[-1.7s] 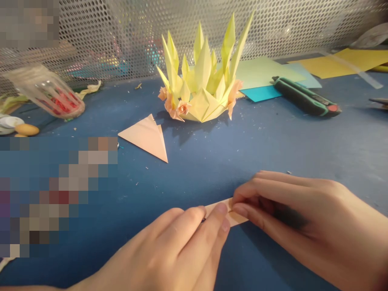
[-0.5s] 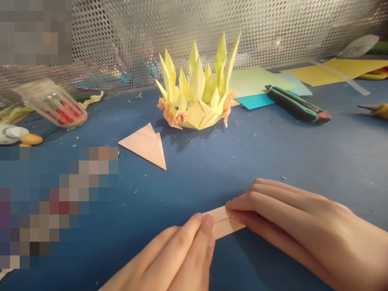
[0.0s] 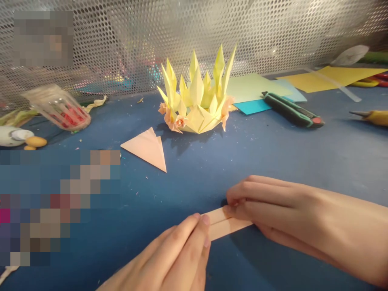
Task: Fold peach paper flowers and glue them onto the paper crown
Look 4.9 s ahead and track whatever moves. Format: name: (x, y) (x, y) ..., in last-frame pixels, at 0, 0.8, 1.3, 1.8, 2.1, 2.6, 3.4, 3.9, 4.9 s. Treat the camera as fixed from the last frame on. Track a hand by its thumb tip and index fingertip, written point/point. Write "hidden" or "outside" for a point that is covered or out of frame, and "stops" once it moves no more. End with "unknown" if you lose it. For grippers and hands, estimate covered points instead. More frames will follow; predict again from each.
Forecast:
peach origami paper flower: (223, 223) (216, 208) (241, 179) (237, 181) (248, 185) (256, 181) (249, 175) (263, 176) (260, 174)
right hand: (255, 207)/(232, 229) (248, 206)/(228, 198) (247, 178)/(226, 142) (252, 186)/(243, 155) (270, 186)/(279, 172) (274, 179)/(278, 175) (257, 156)/(251, 153) (282, 166)/(269, 192) (285, 171)/(258, 190)

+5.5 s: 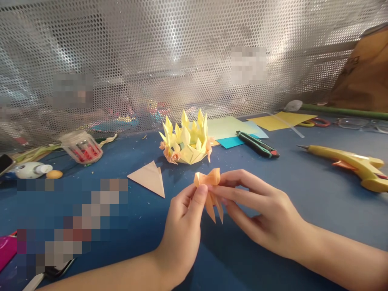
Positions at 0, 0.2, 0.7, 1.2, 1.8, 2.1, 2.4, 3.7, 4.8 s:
peach origami paper flower: (210, 188) (212, 189) (225, 196) (229, 198) (223, 195) (210, 188) (206, 190) (218, 206) (216, 201)
left hand: (207, 182)/(219, 185) (209, 182)/(220, 187) (218, 204)/(228, 182) (221, 208)/(229, 184) (218, 198)/(221, 182) (211, 183)/(218, 181) (204, 177)/(215, 183) (223, 197)/(223, 215) (230, 197)/(218, 216)
right hand: (227, 198)/(207, 193) (225, 196)/(213, 194) (234, 199)/(233, 202) (241, 197)/(236, 209) (236, 192)/(226, 198) (233, 197)/(211, 193) (238, 200)/(215, 197) (244, 216)/(225, 223) (224, 199)/(244, 205)

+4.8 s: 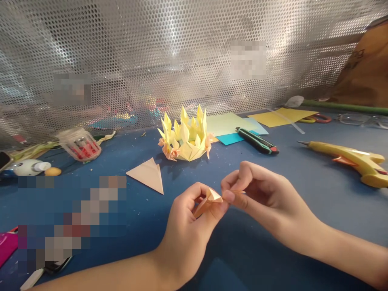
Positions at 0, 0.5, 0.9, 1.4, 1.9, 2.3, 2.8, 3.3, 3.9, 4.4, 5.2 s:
peach origami paper flower: (214, 197) (218, 202) (207, 187) (205, 183) (205, 185) (209, 183) (210, 184) (210, 183) (213, 187) (212, 180) (215, 182)
left hand: (228, 193)/(216, 212) (235, 208)/(218, 200) (221, 190)/(191, 169) (207, 184)/(190, 169) (210, 189)/(197, 172) (209, 183)/(194, 166) (214, 186)/(198, 167) (211, 183)/(208, 175) (215, 189)/(207, 181) (223, 194)/(214, 189) (231, 198)/(224, 212)
right hand: (222, 195)/(243, 200) (223, 205)/(220, 200) (221, 190)/(211, 177) (219, 170)/(206, 180) (211, 185)/(218, 204) (211, 198)/(214, 202) (211, 193)/(216, 202) (213, 195)/(216, 200) (211, 203)/(218, 207) (213, 193)/(221, 199) (215, 198)/(228, 203)

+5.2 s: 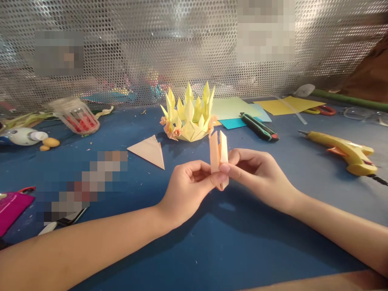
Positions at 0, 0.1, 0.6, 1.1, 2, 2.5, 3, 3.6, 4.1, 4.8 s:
peach origami paper flower: (219, 159) (222, 164) (229, 177) (228, 176) (222, 173) (225, 169) (226, 168) (220, 167) (213, 161) (209, 168)
left hand: (232, 173)/(224, 185) (235, 177)/(226, 190) (239, 183)/(237, 198) (238, 182)/(231, 205) (231, 176)/(231, 190) (229, 177)/(236, 182) (221, 171)/(230, 161) (219, 167)/(224, 161) (217, 162)/(218, 153) (205, 157)/(207, 146)
right hand: (218, 172)/(228, 178) (220, 168)/(225, 169) (231, 159)/(234, 160) (230, 159)/(239, 170) (234, 167)/(221, 173) (230, 167)/(224, 172) (230, 166)/(223, 174) (227, 167)/(220, 169) (230, 171)/(210, 169) (221, 170)/(219, 156)

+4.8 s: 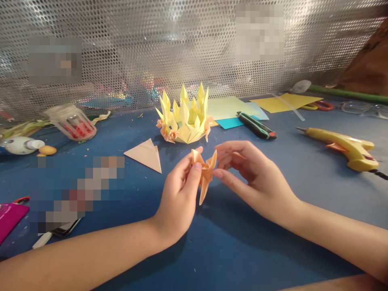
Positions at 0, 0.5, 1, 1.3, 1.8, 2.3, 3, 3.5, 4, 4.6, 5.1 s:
peach origami paper flower: (205, 171) (206, 176) (207, 177) (208, 178) (209, 177) (210, 172) (200, 169) (206, 167) (208, 164) (217, 165) (216, 164)
left hand: (200, 159)/(202, 148) (209, 172)/(210, 154) (214, 174)/(211, 160) (213, 177)/(213, 158) (227, 179)/(212, 151) (222, 174)/(209, 167) (213, 174)/(196, 149) (212, 166)/(196, 150) (216, 163)/(212, 167) (225, 170)/(216, 175) (212, 165)/(209, 177)
right hand: (216, 172)/(214, 158) (215, 181)/(214, 182) (226, 176)/(222, 190) (223, 176)/(227, 184) (216, 181)/(232, 180) (216, 179)/(210, 166) (212, 175)/(202, 167) (218, 158)/(206, 166) (213, 167)/(209, 174) (217, 176)/(222, 180) (218, 174)/(216, 177)

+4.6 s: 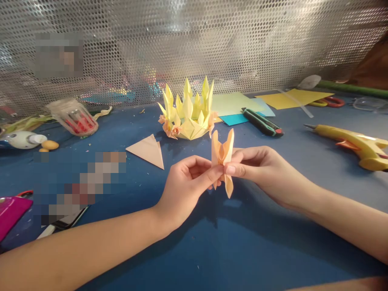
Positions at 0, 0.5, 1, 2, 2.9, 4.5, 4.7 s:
peach origami paper flower: (222, 162) (222, 160) (224, 159) (224, 158) (222, 168) (208, 160) (199, 158)
yellow hot glue gun: (356, 144) (356, 144) (356, 144) (356, 144) (356, 144) (375, 136) outside
left hand: (232, 167)/(221, 172) (217, 162)/(214, 174) (223, 163)/(221, 176) (235, 174)/(223, 180) (221, 163)/(219, 169) (214, 158)/(205, 169) (209, 155)/(196, 167)
right hand: (224, 173)/(229, 177) (224, 171)/(221, 174) (222, 169)/(220, 173) (221, 176)/(228, 175) (220, 177)/(222, 171) (364, 132)/(370, 127) (374, 135)/(383, 124)

